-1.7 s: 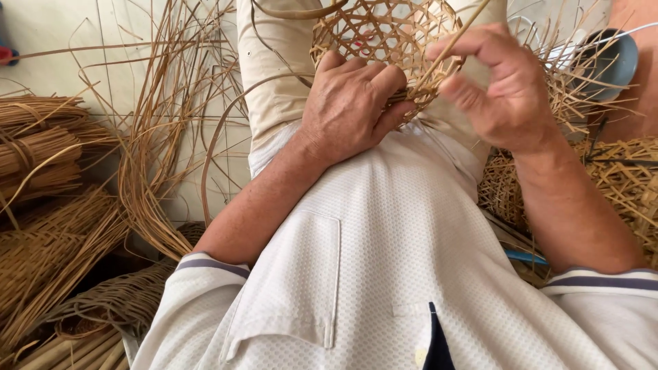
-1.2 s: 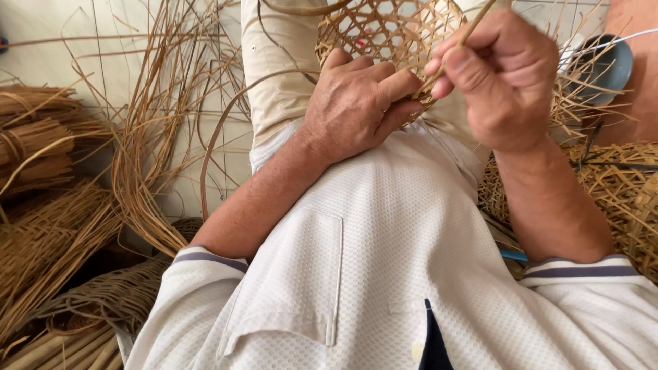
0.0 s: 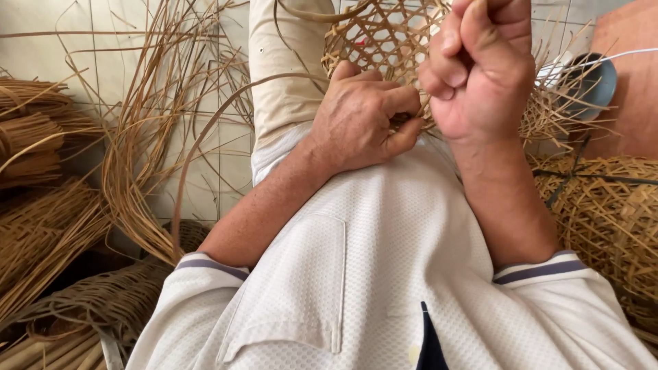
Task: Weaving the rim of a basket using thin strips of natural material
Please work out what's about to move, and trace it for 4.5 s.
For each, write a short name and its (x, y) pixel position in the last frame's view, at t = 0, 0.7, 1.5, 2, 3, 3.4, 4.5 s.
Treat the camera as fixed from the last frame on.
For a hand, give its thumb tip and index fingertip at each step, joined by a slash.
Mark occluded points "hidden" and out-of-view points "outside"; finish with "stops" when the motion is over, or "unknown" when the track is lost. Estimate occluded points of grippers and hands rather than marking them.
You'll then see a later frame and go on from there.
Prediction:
small open-weave basket: (389, 49) (394, 62) (402, 66) (406, 67) (409, 77) (408, 86) (405, 83)
pale thin binding strip: (458, 36) (428, 45) (429, 57) (434, 63) (440, 78) (423, 85) (427, 88)
long brown rim strip: (211, 123) (161, 155) (161, 154) (177, 144) (307, 102) (324, 126) (248, 106)
left hand: (413, 126)/(401, 122) (424, 122)/(402, 111) (417, 127)/(407, 113) (398, 132)/(404, 111) (330, 103)/(319, 73) (314, 117)/(304, 110) (392, 139)/(413, 123)
right hand: (478, 15)/(469, 13) (472, 50)/(470, 37) (402, 118)/(420, 115) (409, 119)/(418, 121) (412, 144)/(414, 132) (410, 152)/(411, 143) (429, 148)/(422, 134)

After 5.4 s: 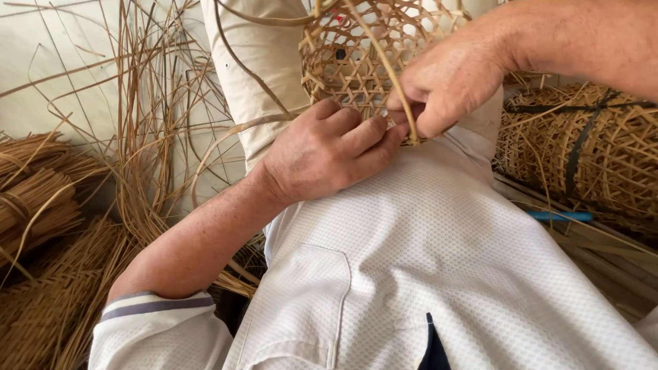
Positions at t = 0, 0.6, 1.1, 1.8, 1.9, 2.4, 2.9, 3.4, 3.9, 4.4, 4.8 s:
small open-weave basket: (382, 60) (401, 55) (388, 50) (390, 41) (396, 42) (395, 45) (387, 50) (378, 50) (375, 55) (376, 52) (374, 47)
pale thin binding strip: (385, 60) (410, 52) (389, 56) (385, 39) (392, 39) (384, 41) (376, 47) (390, 38) (396, 37) (402, 36) (408, 32)
long brown rim strip: (231, 132) (227, 127) (226, 139) (235, 262) (247, 229) (265, 204) (274, 194) (381, 85) (380, 83) (396, 74) (236, 150)
left hand: (383, 138)/(401, 122) (386, 143)/(390, 133) (377, 138)/(389, 123) (394, 102)/(383, 124) (389, 93)/(380, 117) (385, 88)/(382, 109) (388, 103)/(391, 116) (392, 112)/(377, 73) (382, 109)/(375, 74) (373, 95)/(382, 70) (394, 96)/(402, 58)
right hand: (433, 127)/(440, 130) (436, 132)/(425, 147) (429, 122)/(446, 135) (434, 94)/(427, 88) (434, 93)/(427, 80) (444, 79)/(432, 78) (422, 94)/(422, 91) (427, 81)/(422, 73) (414, 100)/(428, 73) (419, 95)/(428, 67) (422, 90)/(429, 64)

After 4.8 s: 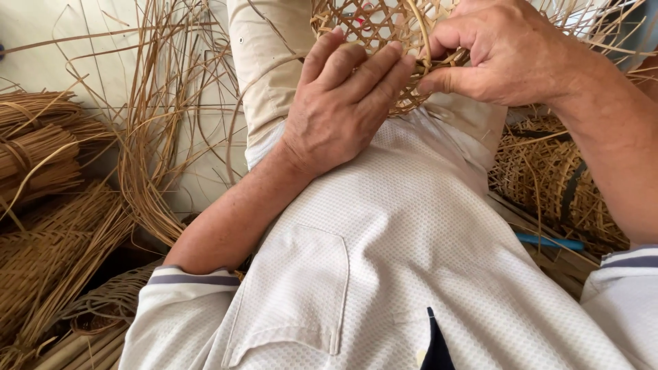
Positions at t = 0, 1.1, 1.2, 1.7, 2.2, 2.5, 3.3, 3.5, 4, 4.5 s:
small open-weave basket: (386, 39) (385, 38) (386, 36) (386, 36) (386, 33) (385, 36) (403, 45) (401, 43) (406, 46) (405, 66)
pale thin binding strip: (423, 29) (423, 28) (428, 23) (432, 22) (425, 17) (412, 26) (412, 29) (411, 29) (419, 31) (420, 57)
long brown rim strip: (232, 128) (236, 91) (230, 97) (241, 98) (235, 101) (228, 110) (237, 110) (231, 109) (236, 112) (363, 94)
left hand: (400, 92)/(412, 53) (418, 90)/(418, 76) (419, 88)/(421, 75) (423, 94)/(425, 69) (424, 91)/(417, 76) (420, 86)/(410, 75) (394, 108)/(391, 67) (394, 107)/(386, 69) (395, 109)/(394, 71) (416, 47)/(427, 22)
right hand: (429, 91)/(439, 65) (419, 33)/(420, 43) (422, 30)/(424, 39) (428, 26)/(421, 38) (419, 19)/(417, 35) (447, 57)/(439, 39) (431, 94)/(424, 82) (433, 99)/(423, 79) (422, 98)/(431, 71) (421, 100)/(431, 93)

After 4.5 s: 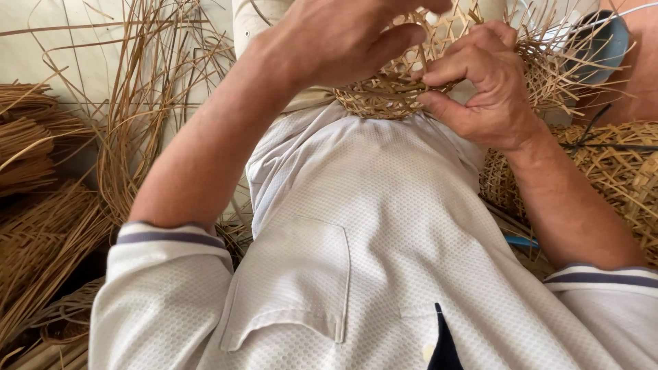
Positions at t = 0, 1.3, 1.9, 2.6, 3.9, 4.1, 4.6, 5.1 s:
small open-weave basket: (406, 62) (400, 68) (403, 64) (417, 60) (423, 53) (418, 53) (397, 45) (409, 48)
pale thin binding strip: (422, 51) (413, 68) (420, 62) (410, 60) (433, 51) (432, 56) (412, 47) (441, 32)
long brown rim strip: (365, 87) (344, 84) (348, 71) (372, 104) (245, 113) (263, 112) (246, 78) (239, 80)
left hand: (420, 39)/(431, 17) (423, 21)/(435, 22) (429, 13)/(432, 18) (425, 75)/(420, 51) (430, 93)/(445, 69) (405, 122)/(403, 88) (393, 104)/(371, 88) (396, 88)/(385, 47)
right hand: (419, 96)/(430, 88) (422, 101)/(427, 103) (426, 102)/(430, 97) (431, 114)/(435, 108) (429, 125)/(438, 110) (425, 128)/(429, 110) (417, 112)/(426, 95) (440, 87)/(445, 84)

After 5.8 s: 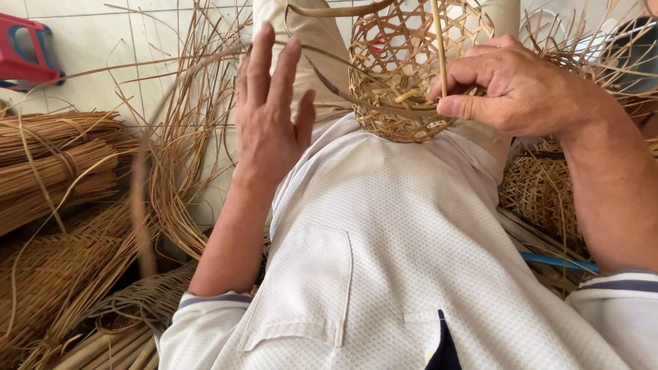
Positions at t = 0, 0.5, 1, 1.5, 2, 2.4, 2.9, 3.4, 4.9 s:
pale thin binding strip: (440, 46) (441, 51) (448, 56) (460, 56) (451, 56) (443, 55) (444, 55) (447, 57) (445, 62)
long brown rim strip: (190, 72) (237, 127) (350, 100) (258, 58) (267, 87) (264, 87) (264, 93) (263, 100) (267, 98)
left hand: (314, 87)/(299, 44) (395, 117)/(399, 81) (343, 61)/(370, 51) (389, 94)/(421, 97) (394, 113)/(411, 104) (394, 118)/(404, 100) (390, 114)/(397, 98) (397, 106)/(398, 92) (396, 122)/(419, 91)
right hand: (441, 114)/(445, 109) (440, 113)/(443, 109) (443, 122)/(448, 115) (449, 125)/(453, 121) (446, 124)/(448, 119) (441, 123)/(441, 114) (438, 120)/(441, 111) (441, 114)/(441, 112) (434, 122)/(446, 113)

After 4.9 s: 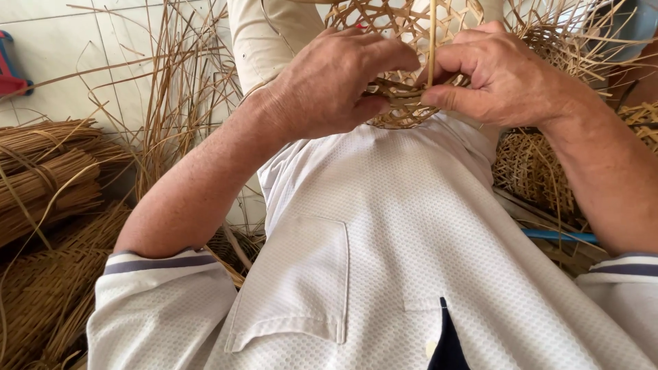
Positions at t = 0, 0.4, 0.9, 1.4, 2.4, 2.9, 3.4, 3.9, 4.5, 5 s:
small open-weave basket: (405, 49) (407, 44) (411, 44) (418, 49) (424, 52) (423, 51) (425, 48) (406, 51) (394, 58) (399, 57)
pale thin binding strip: (432, 41) (437, 48) (440, 55) (449, 58) (461, 61) (455, 60) (459, 55) (446, 58) (440, 58) (446, 57)
long brown rim strip: (252, 90) (251, 101) (260, 105) (267, 94) (283, 104) (276, 103) (266, 106) (248, 99) stops
left hand: (386, 107)/(407, 72) (397, 103)/(414, 94) (396, 111)/(418, 84) (398, 121)/(419, 102) (399, 123)/(408, 111) (401, 126)/(416, 111) (394, 117)/(410, 90) (389, 123)/(392, 108) (383, 125)/(385, 101) (386, 125)/(391, 101)
right hand: (425, 104)/(436, 94) (429, 113)/(422, 96) (423, 129)/(426, 107) (425, 136)/(421, 110) (426, 136)/(420, 111) (428, 138)/(421, 110) (432, 136)/(432, 111) (444, 127)/(425, 125) (444, 110)/(418, 109) (446, 127)/(423, 122)

